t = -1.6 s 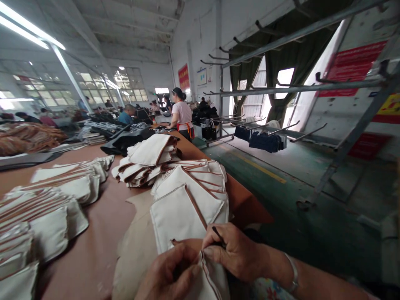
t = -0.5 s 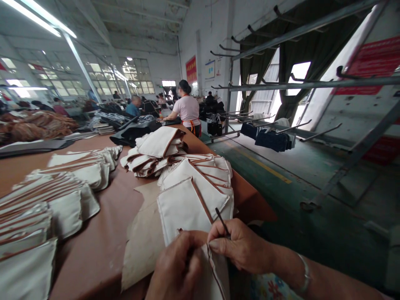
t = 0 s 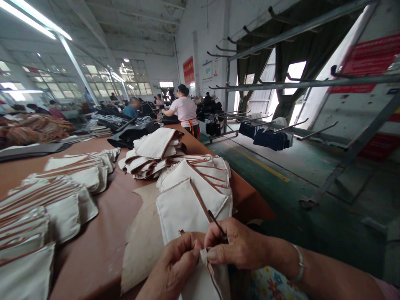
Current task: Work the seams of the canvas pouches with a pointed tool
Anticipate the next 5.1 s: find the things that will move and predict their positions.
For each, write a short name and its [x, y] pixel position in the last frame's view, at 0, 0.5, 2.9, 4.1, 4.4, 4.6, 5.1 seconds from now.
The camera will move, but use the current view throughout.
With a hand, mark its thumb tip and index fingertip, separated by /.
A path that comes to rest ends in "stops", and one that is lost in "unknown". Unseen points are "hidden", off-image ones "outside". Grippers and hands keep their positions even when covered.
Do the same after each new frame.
pointed tool with red handle: [218, 227] [217, 227] [218, 227] [232, 205] [216, 224] [231, 206] [223, 229]
white canvas pouch with brown trim: [208, 279] [212, 277] [221, 271] [231, 256] [240, 264] [238, 259] [230, 278]
right hand: [207, 262]/[208, 255] [212, 253]/[208, 253] [209, 256]/[220, 254] [227, 207]/[224, 233] [224, 261]/[224, 246] [234, 237]/[232, 231] [222, 275]/[219, 257]

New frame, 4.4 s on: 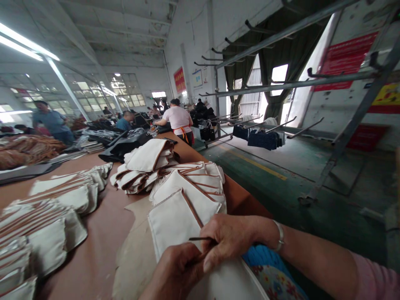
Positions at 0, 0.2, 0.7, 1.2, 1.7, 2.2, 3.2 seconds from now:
pointed tool with red handle: [203, 239] [219, 218] [211, 243] [228, 225] hidden hidden [220, 230]
white canvas pouch with brown trim: [226, 282] [226, 276] [218, 299] [218, 290] outside outside [215, 284]
left hand: [213, 261]/[192, 276] [196, 283]/[177, 288] [217, 275]/[209, 280] [204, 293]/[200, 281] [207, 284]/[205, 293] [215, 285]/[210, 293] [207, 262]/[204, 277]
right hand: [209, 281]/[212, 263] [221, 251]/[221, 244] [209, 296]/[209, 275] [218, 264]/[219, 260] [219, 269]/[214, 272] [219, 274]/[216, 276] [215, 262]/[210, 260]

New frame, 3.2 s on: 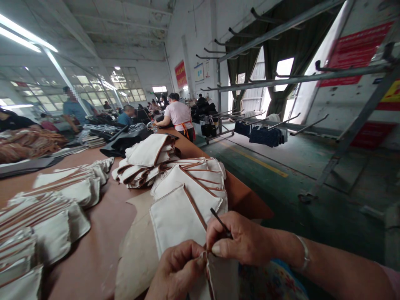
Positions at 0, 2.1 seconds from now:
white canvas pouch with brown trim: [217, 277] [212, 285]
right hand: [217, 255]/[212, 254] [224, 263]/[217, 269]

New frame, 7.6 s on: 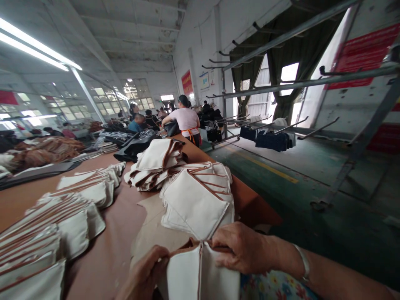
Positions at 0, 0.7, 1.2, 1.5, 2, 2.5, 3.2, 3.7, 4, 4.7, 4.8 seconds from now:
pointed tool with red handle: hidden [224, 248] [219, 247] [218, 243] [227, 258] [227, 250] [228, 240] stops
white canvas pouch with brown trim: [200, 272] [219, 289] [218, 295] [219, 293] [218, 295] [221, 297] [224, 290] [227, 292] [229, 293] [226, 293] [226, 293]
left hand: [175, 259]/[177, 259] [209, 280]/[207, 283] [210, 277]/[211, 281] [213, 269]/[211, 280] [213, 276]/[209, 282] [216, 266]/[209, 283] [216, 273]/[210, 281] [205, 275]/[213, 273] [209, 273]/[215, 273] [209, 265]/[208, 278] [210, 263]/[209, 278]
right hand: [220, 262]/[220, 254] [223, 266]/[223, 265] [214, 284]/[215, 267] [218, 270]/[216, 266] [220, 270]/[218, 276] [231, 288]/[226, 288] [219, 264]/[226, 269] [219, 263]/[218, 274] [219, 263]/[221, 275] [221, 263]/[224, 278] [222, 263]/[224, 276]

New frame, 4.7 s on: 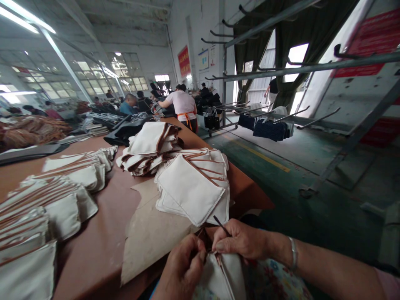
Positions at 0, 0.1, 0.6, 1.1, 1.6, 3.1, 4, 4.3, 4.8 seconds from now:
pointed tool with red handle: [224, 228] [223, 228] [223, 216] [236, 274] [249, 276] [263, 235] [261, 288] [243, 211] [220, 228]
white canvas pouch with brown trim: [219, 276] [218, 275] [216, 271] [216, 283] [221, 283] [230, 282] [225, 284] [228, 280] [217, 269]
left hand: [202, 249]/[201, 262] [204, 248]/[202, 261] [214, 261]/[214, 270] [211, 275]/[215, 274] [220, 291]/[218, 285] outside [234, 293]/[228, 298] [234, 279]/[216, 289] [212, 253]/[212, 267]
right hand: [215, 249]/[217, 261] [215, 248]/[217, 259] [223, 224]/[231, 244] [222, 282]/[247, 289] [221, 251]/[231, 275] [235, 217]/[242, 233] [232, 274]/[243, 292] [229, 221]/[230, 223] [219, 245]/[216, 245]

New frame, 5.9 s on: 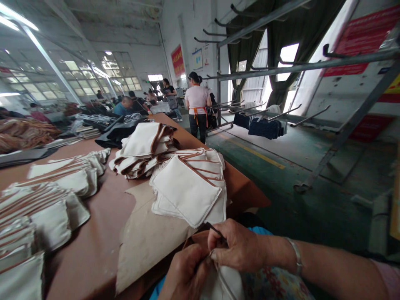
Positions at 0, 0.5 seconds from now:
left hand: [215, 256]/[215, 271] [205, 259]/[208, 272]
right hand: [218, 259]/[213, 254] [227, 268]/[225, 274]

